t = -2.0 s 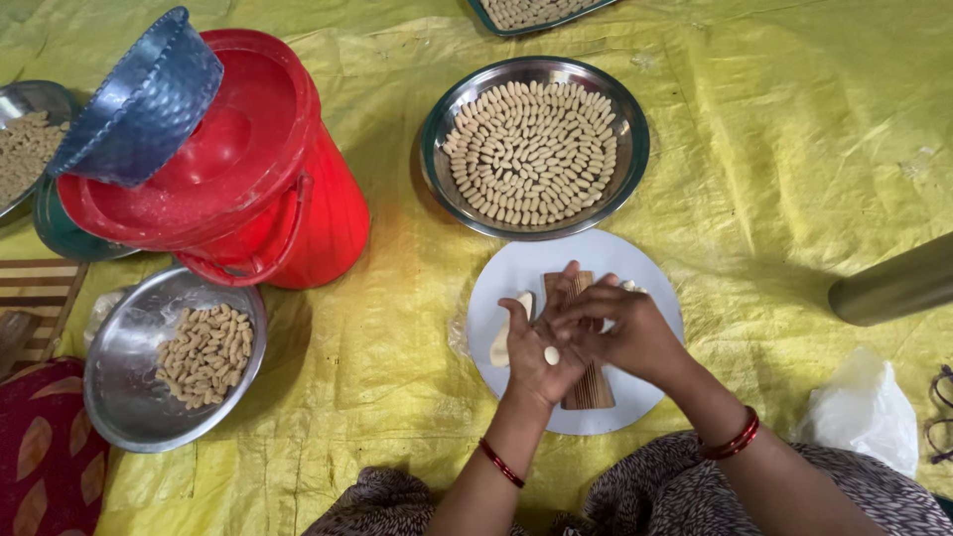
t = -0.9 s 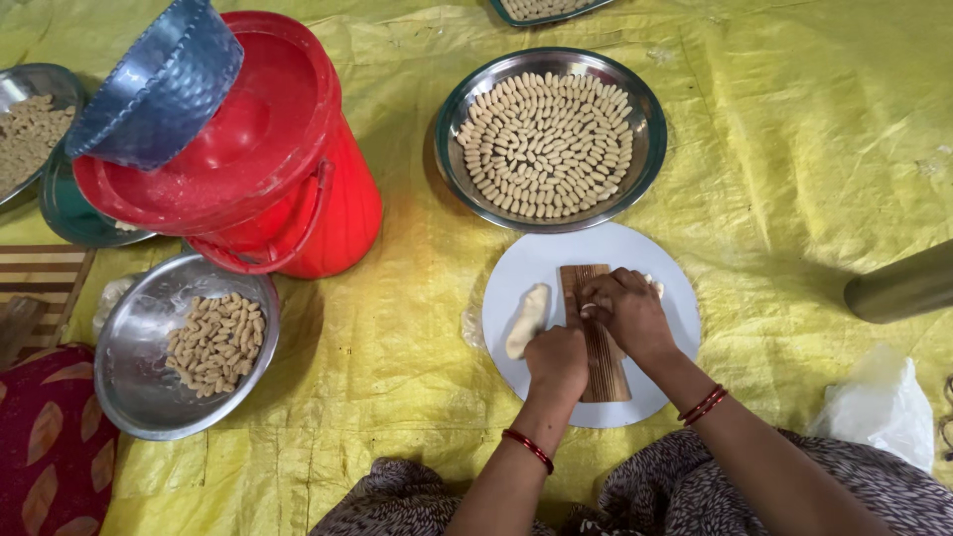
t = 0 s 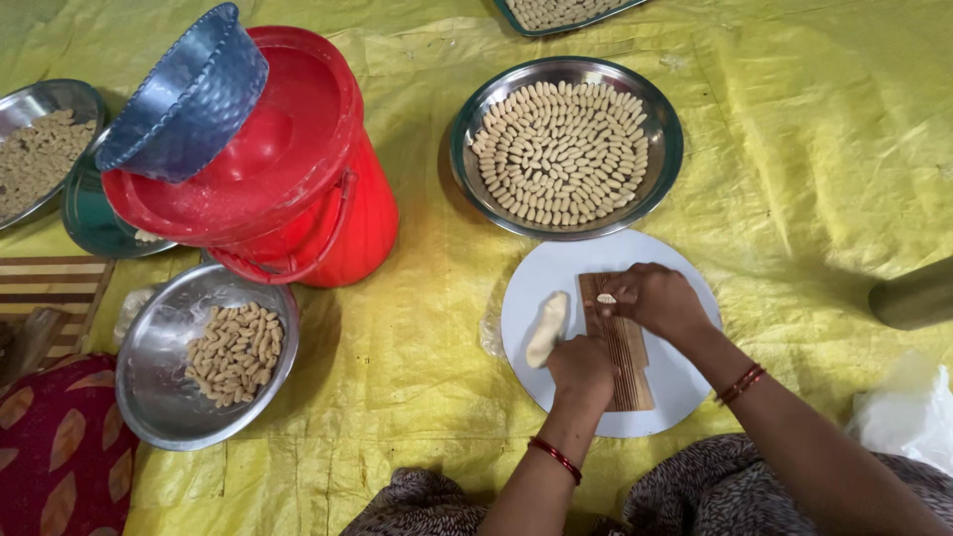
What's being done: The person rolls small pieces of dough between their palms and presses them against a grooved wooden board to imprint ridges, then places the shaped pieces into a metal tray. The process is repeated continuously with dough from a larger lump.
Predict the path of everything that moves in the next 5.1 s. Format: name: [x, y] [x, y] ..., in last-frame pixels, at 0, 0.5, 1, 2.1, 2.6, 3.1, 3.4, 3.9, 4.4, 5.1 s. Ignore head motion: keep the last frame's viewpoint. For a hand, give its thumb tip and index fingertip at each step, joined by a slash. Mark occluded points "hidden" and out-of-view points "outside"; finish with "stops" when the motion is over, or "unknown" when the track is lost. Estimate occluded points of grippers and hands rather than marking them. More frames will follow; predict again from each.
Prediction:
small dough piece: hidden hidden hidden hidden hidden [665, 288] [600, 329] hidden hidden hidden
left hand: [605, 367]/[581, 306] [620, 376]/[585, 307] [623, 376]/[587, 308] [627, 377]/[588, 304] [611, 367]/[589, 365] [618, 321]/[613, 308] [547, 294]/[596, 282] [573, 310]/[602, 293] [554, 302]/[596, 272] [564, 304]/[621, 266]
right hand: [608, 313]/[612, 295] [611, 290]/[613, 280] [627, 206]/[629, 202] [658, 217]/[666, 213] [664, 298]/[675, 280] [665, 289]/[663, 275] [619, 320]/[612, 296] [579, 364]/[563, 279] [567, 390]/[544, 307] [571, 418]/[531, 340]

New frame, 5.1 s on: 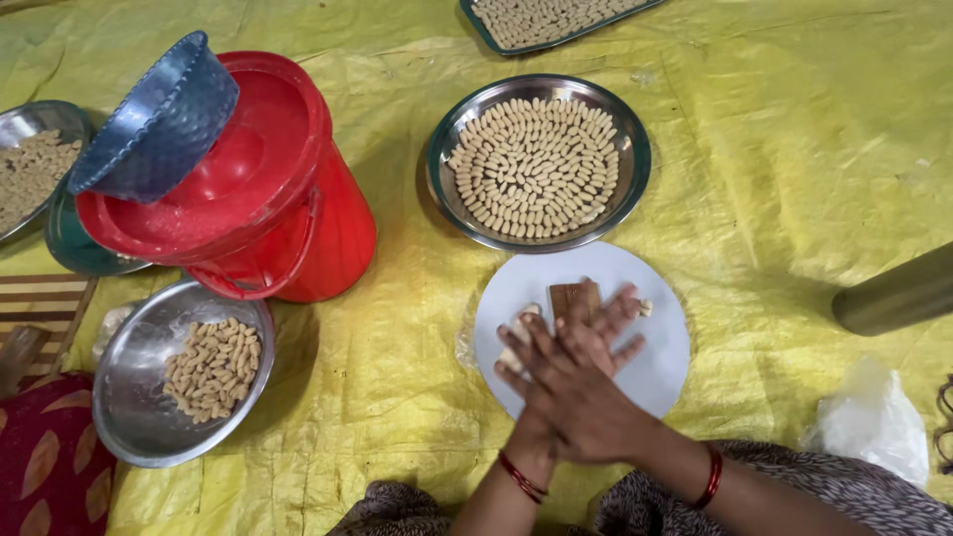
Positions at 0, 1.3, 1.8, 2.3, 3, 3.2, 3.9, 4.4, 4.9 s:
small dough piece: hidden [563, 354] [592, 321] [582, 329] [582, 312] [583, 303] [594, 280] hidden hidden
left hand: [535, 316]/[591, 278] [490, 299]/[557, 263] [570, 377]/[545, 319] [585, 388]/[550, 317] [580, 382]/[567, 358] [581, 383]/[558, 326] [583, 390]/[558, 321] [582, 392]/[558, 320] [590, 400]/[559, 324]
right hand: [543, 429]/[499, 352] [567, 357]/[569, 341] [595, 327]/[595, 316] [585, 334]/[584, 320] [581, 305]/[587, 284] [582, 289]/[589, 285] [593, 287]/[596, 278] [619, 202]/[614, 196] [617, 200]/[611, 201]

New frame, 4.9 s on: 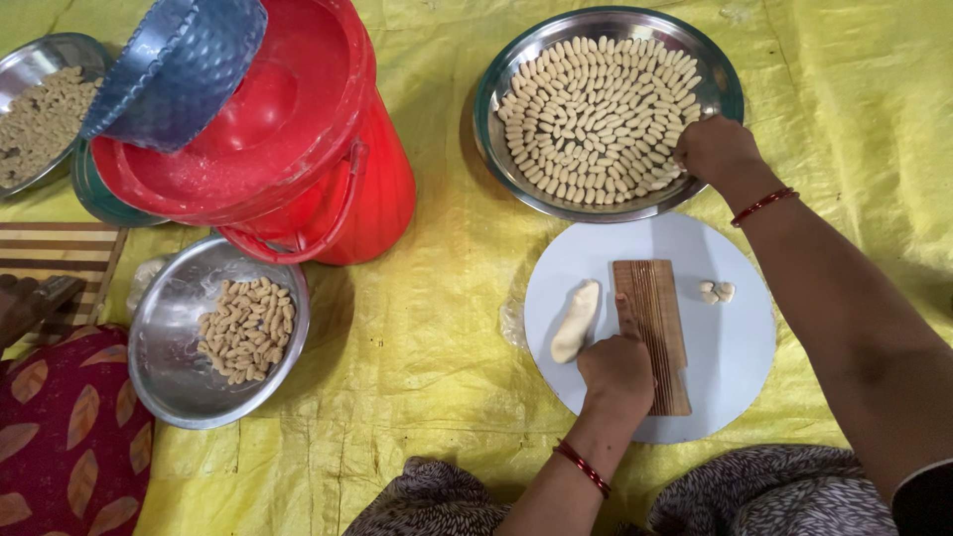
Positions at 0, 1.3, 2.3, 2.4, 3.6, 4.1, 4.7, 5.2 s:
small dough piece: hidden [700, 290] hidden hidden hidden [612, 347] [648, 302] [641, 312]
left hand: [641, 383]/[611, 299] [641, 353]/[616, 332] [602, 297]/[645, 249] [573, 280]/[635, 242] [607, 290]/[661, 349] [545, 281]/[636, 249] [621, 336]/[611, 290] [632, 357]/[610, 293]
right hand: [685, 162]/[677, 163] [711, 299]/[728, 286] [589, 399]/[583, 303] [589, 382]/[588, 287] [585, 429]/[564, 317] [627, 349]/[622, 323] [645, 308]/[651, 292] [645, 318]/[645, 313]

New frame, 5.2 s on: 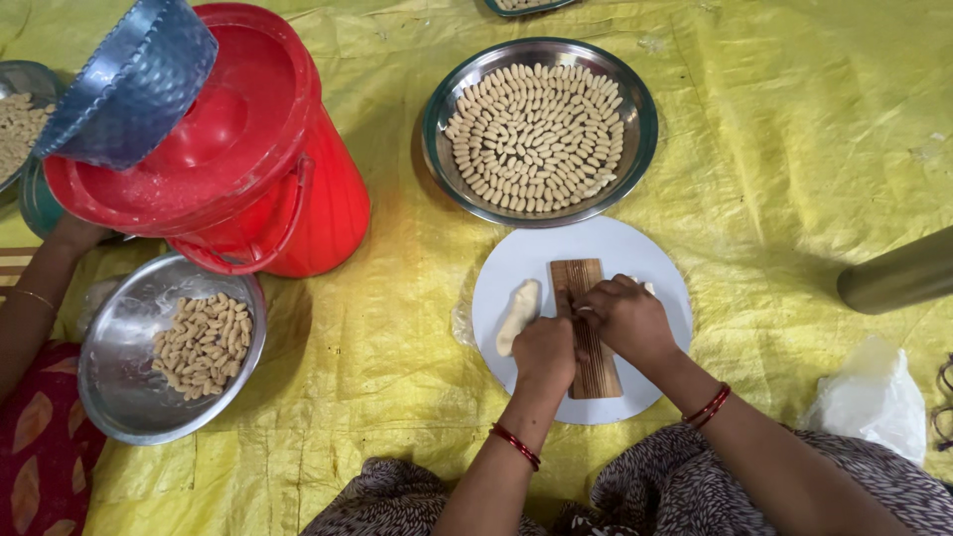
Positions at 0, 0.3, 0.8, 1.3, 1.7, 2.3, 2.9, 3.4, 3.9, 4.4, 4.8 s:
small dough piece: [584, 310] [580, 304] [580, 301] [581, 278] [620, 205] hidden hidden hidden hidden hidden hidden
left hand: [579, 353]/[556, 295] [581, 354]/[567, 349] [577, 354]/[566, 349] [587, 355]/[571, 346] [587, 359]/[557, 291] [585, 361]/[558, 289] [591, 364]/[559, 290] [591, 303]/[593, 278] [556, 284]/[624, 283] [514, 272]/[582, 244] [489, 269]/[545, 233]
right hand: [588, 315]/[587, 310] [585, 310]/[586, 300] [583, 292]/[583, 270] [581, 263]/[587, 259] [626, 212]/[631, 205] [618, 167]/[634, 155] [653, 220]/[658, 216] [642, 291]/[650, 277] [565, 341]/[544, 280] [544, 350]/[536, 271] [549, 358]/[522, 279]

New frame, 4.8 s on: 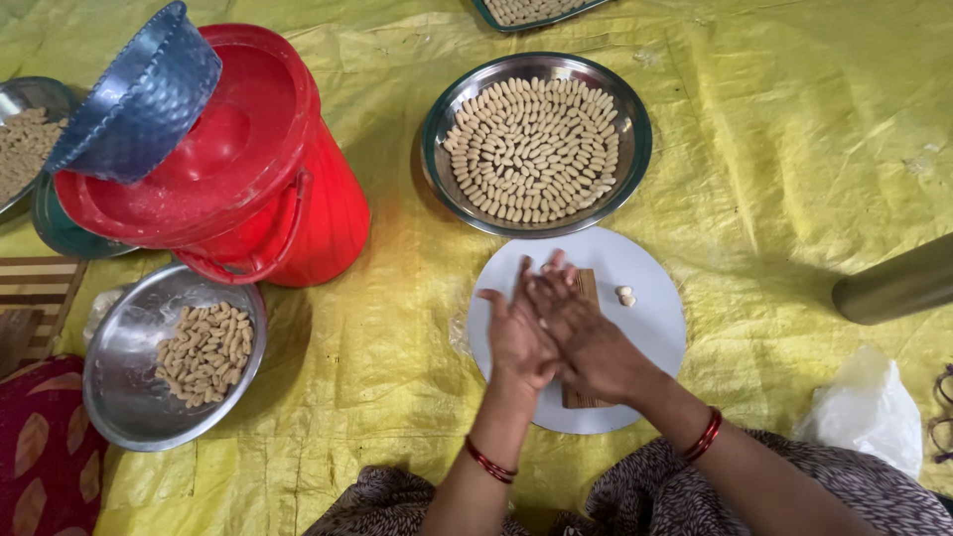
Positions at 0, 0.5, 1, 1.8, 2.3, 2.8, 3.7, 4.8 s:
small dough piece: hidden hidden [543, 316] [534, 324] [527, 329] [547, 338] [573, 313] [602, 238]
left hand: [485, 279]/[539, 244] [478, 281]/[553, 244] [462, 291]/[533, 247] [469, 292]/[542, 250] [458, 288]/[530, 248] [478, 291]/[547, 251] [567, 367]/[560, 361] [585, 384]/[548, 315]
right hand: [544, 367]/[517, 289] [555, 356]/[543, 345] [567, 353]/[547, 336] [553, 361]/[532, 330] [548, 353]/[533, 329] [551, 351]/[552, 331] [572, 318]/[577, 303] [606, 246]/[611, 234]

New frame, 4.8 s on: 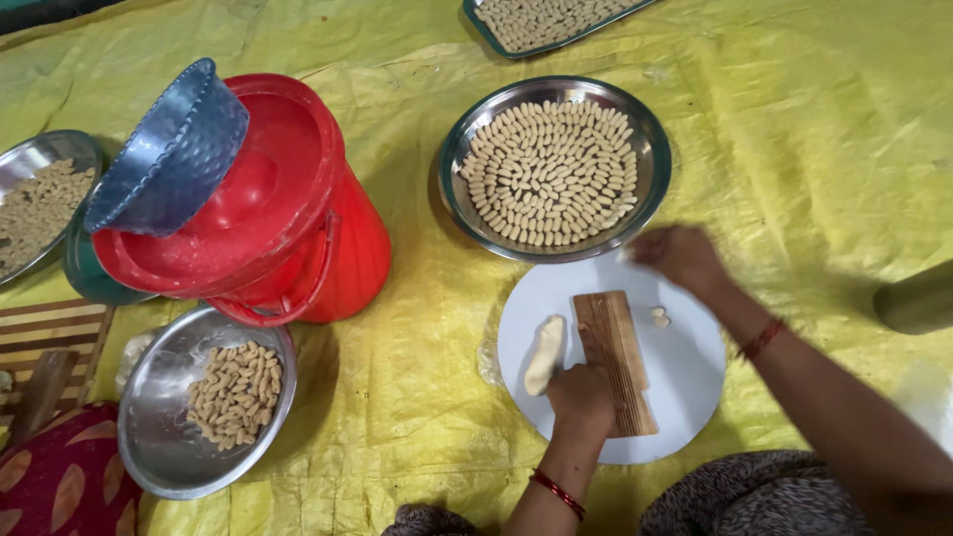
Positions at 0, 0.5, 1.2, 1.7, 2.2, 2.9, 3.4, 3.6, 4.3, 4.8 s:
small dough piece: [663, 320] [663, 320] [663, 320] [641, 330] [619, 341] hidden hidden hidden hidden hidden
left hand: [618, 406]/[574, 336] [605, 398]/[575, 327] [628, 410]/[579, 328] [618, 397]/[588, 372] [566, 306]/[579, 297] [606, 334]/[624, 310] [592, 370]/[627, 319] [566, 334]/[622, 292] [574, 358]/[611, 297] [570, 338]/[651, 333]
right hand: [629, 264]/[633, 251] [641, 191]/[641, 185] [666, 219]/[675, 215] [648, 331]/[675, 316] [628, 356]/[630, 339] [587, 390]/[567, 321] [560, 446]/[528, 359] [562, 408]/[549, 315] [550, 456]/[535, 352] [567, 451]/[549, 366]

